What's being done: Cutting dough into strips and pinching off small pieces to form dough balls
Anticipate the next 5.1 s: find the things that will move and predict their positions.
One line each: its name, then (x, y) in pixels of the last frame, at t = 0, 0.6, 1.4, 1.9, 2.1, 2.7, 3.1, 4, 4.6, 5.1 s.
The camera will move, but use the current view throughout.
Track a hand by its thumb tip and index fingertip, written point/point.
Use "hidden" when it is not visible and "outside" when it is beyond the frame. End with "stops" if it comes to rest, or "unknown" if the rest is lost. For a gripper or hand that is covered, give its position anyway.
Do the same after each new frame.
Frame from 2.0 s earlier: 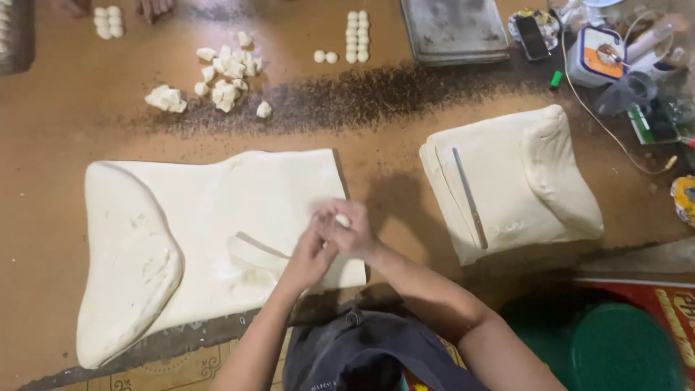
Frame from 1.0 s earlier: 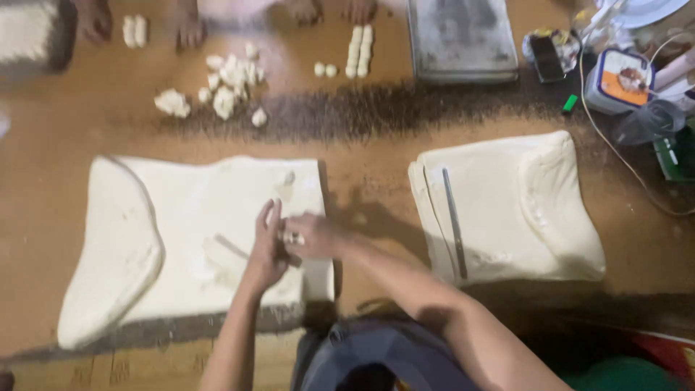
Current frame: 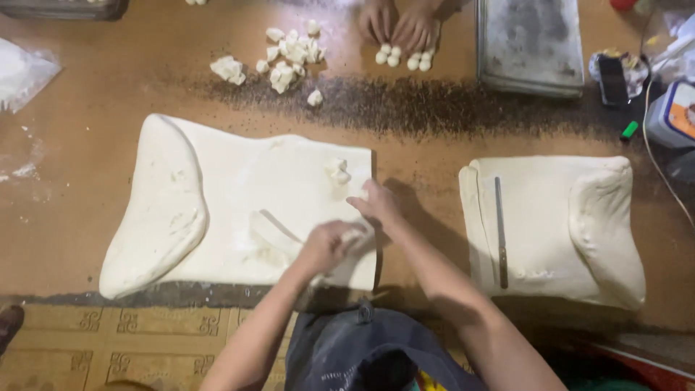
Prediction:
strip of dough: (293, 241) (301, 239) (273, 224) (282, 228) (276, 231) (268, 229) (292, 217) (320, 206) (321, 203) (319, 214)
left hand: (362, 239)/(365, 232) (361, 243)/(362, 246) (308, 228)/(317, 181) (339, 231)/(342, 224) (314, 234)/(312, 186) (303, 229)/(307, 182) (329, 229)/(333, 217) (322, 207)/(328, 187) (321, 209)/(330, 180) (313, 228)/(315, 178)
right hand: (348, 204)/(362, 190) (349, 207)/(362, 195) (314, 213)/(321, 184) (328, 216)/(339, 182) (317, 231)/(313, 221) (305, 223)/(307, 209) (326, 202)/(339, 184) (312, 209)/(313, 202) (317, 205)/(317, 199) (315, 220)/(319, 210)

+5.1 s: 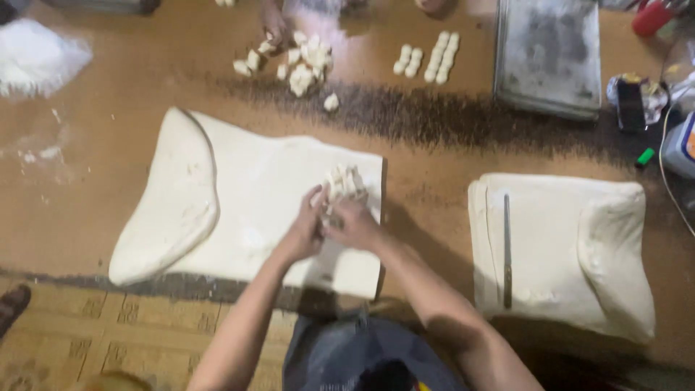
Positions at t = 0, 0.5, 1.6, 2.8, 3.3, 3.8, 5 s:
strip of dough: (327, 220) (326, 223) (360, 252) (344, 230) hidden hidden hidden
strip of dough: (477, 245) (477, 245) (477, 245) (477, 245) (477, 245) (477, 245) (438, 260)
handful of dough pieces: (345, 184) (345, 184) (345, 184) (345, 184) (333, 182) (293, 43) hidden
left hand: (320, 234)/(325, 185) (340, 230)/(339, 222) (366, 253)/(361, 257) (347, 237)/(339, 237) (323, 201)/(326, 175) (299, 121)/(297, 136) (374, 270)/(379, 269)
right hand: (322, 226)/(327, 216) (330, 215)/(345, 180) (353, 210)/(363, 214) (348, 207)/(355, 216) (333, 218)/(340, 163) (309, 150)/(317, 122) (529, 265)/(541, 278)

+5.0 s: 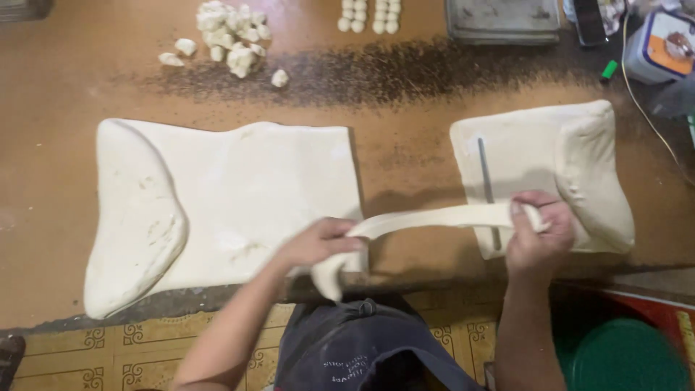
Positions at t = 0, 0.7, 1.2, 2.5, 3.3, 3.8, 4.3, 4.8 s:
strip of dough: (424, 218) (223, 234) (264, 230) (263, 228) (255, 229) (244, 222) (244, 221) (252, 223)
left hand: (361, 245)/(367, 242) (282, 201)/(281, 179) (329, 241)/(323, 240) (330, 239)/(335, 229) (296, 227)/(300, 176) (285, 216)/(286, 177) (295, 218)/(300, 217) (310, 208)/(300, 219)
right hand: (514, 206)/(527, 216) (240, 203)/(233, 190) (317, 200)/(334, 203) (321, 199)/(339, 186) (298, 224)/(304, 212) (292, 202)/(301, 170) (293, 189)/(312, 171) (288, 181)/(302, 184)

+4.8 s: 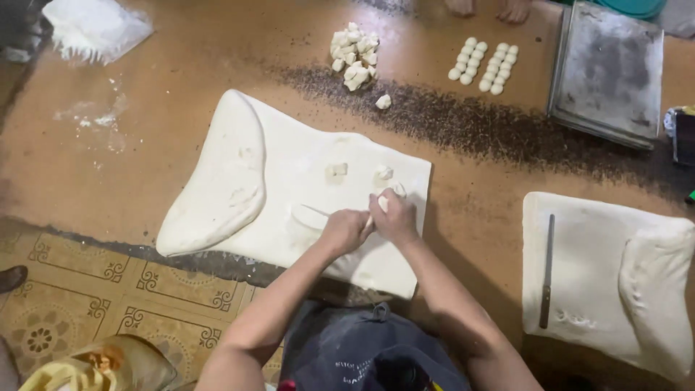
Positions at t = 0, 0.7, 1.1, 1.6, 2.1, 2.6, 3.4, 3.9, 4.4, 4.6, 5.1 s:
strip of dough: (317, 220) (333, 237) (361, 205) (362, 206) (360, 210) (373, 230) (371, 205) (388, 221) (392, 247) (367, 207) (374, 221)
left hand: (376, 225)/(362, 232) (391, 243)/(397, 236) (367, 208)/(372, 201) (359, 215)/(378, 168) (363, 217)/(365, 185) (382, 234)/(387, 229) (360, 220)/(371, 177) (404, 230)/(397, 228) (397, 254)/(400, 251) (357, 219)/(377, 181) (367, 226)/(381, 216)
right hand: (370, 195)/(380, 201) (380, 207)/(399, 208) (358, 203)/(361, 200) (352, 210)/(356, 206) (367, 204)/(380, 180) (378, 193)/(392, 188) (367, 213)/(373, 191) (379, 218)/(390, 204) (385, 204)/(396, 207) (365, 213)/(373, 184) (384, 203)/(397, 185)

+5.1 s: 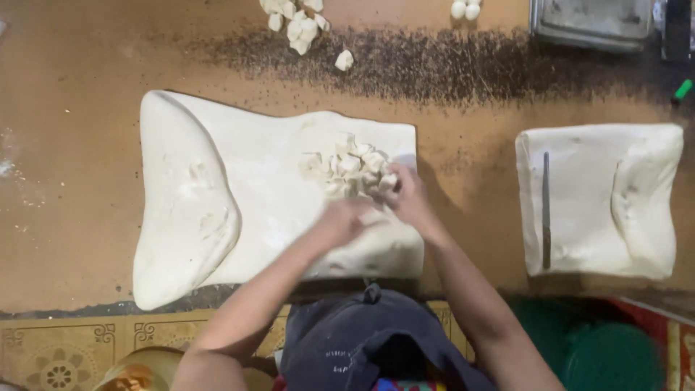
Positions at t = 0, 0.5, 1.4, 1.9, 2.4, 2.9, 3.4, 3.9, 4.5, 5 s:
long knife with wooden handle: (546, 211) (546, 211) (546, 211) (549, 198) (558, 204) (438, 217) (412, 181) (409, 207) (474, 312) (571, 215)
handful of dough pieces: (352, 168) (349, 92) hidden hidden hidden hidden hidden hidden hidden hidden
left hand: (365, 223)/(379, 209) (343, 110)/(344, 77) (458, 255)/(448, 227) (473, 211)/(474, 210) (392, 215)/(392, 211) (330, 224)/(330, 219) (346, 213)/(353, 208) (376, 250)/(382, 241) (385, 317)/(383, 296) (382, 218)/(371, 212)
right hand: (377, 192)/(388, 167) (344, 104)/(356, 72) (512, 129)/(520, 122) (523, 222)/(536, 205) (552, 230)/(561, 227) (434, 246)/(433, 239) (411, 211)/(414, 185) (407, 252)/(407, 219) (465, 336)/(472, 322) (465, 201)/(481, 183)

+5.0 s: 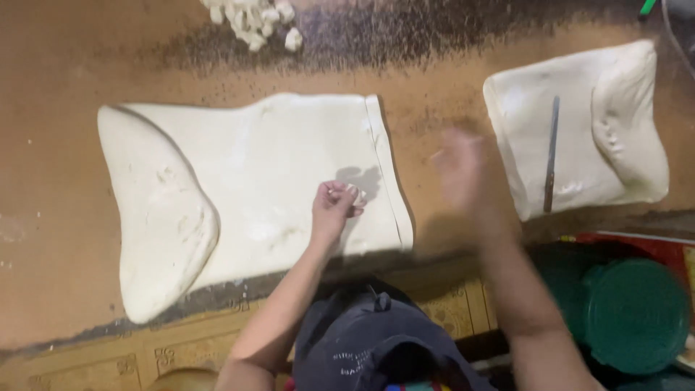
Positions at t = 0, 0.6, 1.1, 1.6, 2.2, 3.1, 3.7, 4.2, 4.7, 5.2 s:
strip of dough: (390, 174) (393, 177) (445, 167) (316, 201) (276, 184) (290, 187) (281, 187) (293, 188) (380, 166) (399, 169)
left hand: (355, 188)/(345, 186) (354, 201)/(351, 189) (402, 210)/(408, 186) (401, 194)/(388, 170) (336, 131)/(330, 133) (370, 169)/(374, 163) (340, 187)/(340, 180) (373, 188)/(375, 181) (470, 188)/(497, 125) (474, 165)/(475, 158)
right hand: (436, 155)/(448, 133) (359, 116)/(370, 110) (508, 112)/(550, 78) (379, 164)/(391, 185) (312, 125)/(317, 118) (326, 132)/(343, 105) (367, 171)/(360, 156) (364, 212)/(354, 184) (426, 197)/(422, 156) (478, 173)/(486, 125)

